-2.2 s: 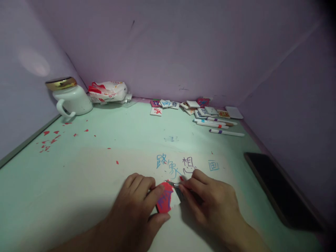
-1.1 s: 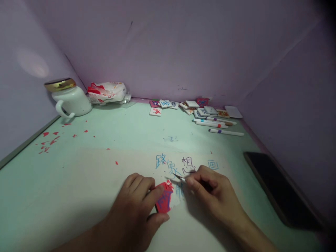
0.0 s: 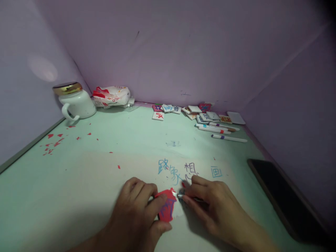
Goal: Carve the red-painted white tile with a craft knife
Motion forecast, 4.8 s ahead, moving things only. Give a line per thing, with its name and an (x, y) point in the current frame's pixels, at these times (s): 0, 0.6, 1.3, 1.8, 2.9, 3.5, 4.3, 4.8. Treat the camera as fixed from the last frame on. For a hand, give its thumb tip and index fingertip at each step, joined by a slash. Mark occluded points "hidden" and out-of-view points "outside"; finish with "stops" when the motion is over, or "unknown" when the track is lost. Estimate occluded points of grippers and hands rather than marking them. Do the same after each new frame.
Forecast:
craft knife: (182, 197) (183, 190) stops
right hand: (187, 196)/(189, 207) (188, 188)/(187, 196) (188, 190)/(186, 195) (189, 190)/(185, 193) (188, 193)/(187, 200) (187, 192)/(183, 194) (187, 194)/(184, 195) (188, 193)/(186, 198)

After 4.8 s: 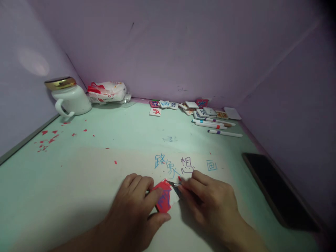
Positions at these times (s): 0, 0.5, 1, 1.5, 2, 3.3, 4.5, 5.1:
left hand: (158, 209)/(161, 199) (161, 209)/(162, 197) (159, 209)/(161, 198) (160, 207)/(162, 199) (159, 208)/(162, 201) (160, 208)/(163, 199) (159, 204)/(163, 196) (157, 202)/(163, 195)
right hand: (183, 185)/(182, 190) (185, 188)/(186, 196) (183, 182)/(181, 185) (182, 187)/(181, 192) (179, 181)/(177, 183) (181, 183)/(182, 192) (183, 182)/(181, 185) (183, 182)/(182, 186)

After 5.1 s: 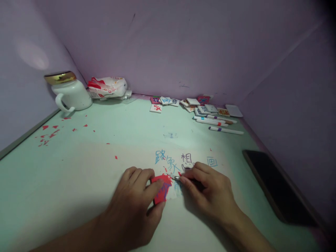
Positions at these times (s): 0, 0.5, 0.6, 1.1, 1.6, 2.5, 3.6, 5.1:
craft knife: (177, 178) (178, 182) (179, 183) (177, 179) (177, 177) (177, 178) (189, 197) (179, 175)
left hand: (157, 196)/(163, 189) (158, 196)/(164, 189) (158, 196)/(165, 188) (158, 195)/(165, 187) (157, 195)/(165, 187) (158, 195)/(164, 187) (162, 202)/(167, 189) (164, 202)/(156, 190)
right hand: (183, 177)/(182, 181) (185, 181)/(185, 188) (184, 181)/(185, 188) (182, 178)/(181, 183) (183, 176)/(182, 181) (183, 177)/(183, 182) (178, 182)/(177, 188) (186, 181)/(179, 175)

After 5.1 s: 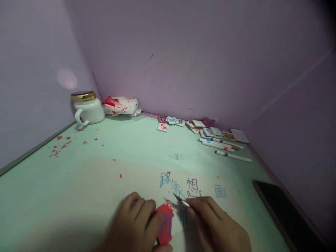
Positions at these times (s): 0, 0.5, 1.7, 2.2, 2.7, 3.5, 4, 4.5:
craft knife: (185, 204) (181, 206) (182, 212) stops
left hand: (169, 237)/(160, 220) (165, 230)/(165, 221) (164, 231)/(169, 224) (164, 231)/(169, 225) (164, 230)/(170, 223) (166, 231)/(167, 226) stops
right hand: (193, 212)/(185, 204) (186, 210)/(181, 205) (188, 213)/(184, 215) (187, 211)/(183, 210) (187, 210)/(184, 213) (187, 210)/(186, 219) (187, 211)/(184, 215) (188, 212)/(185, 218)

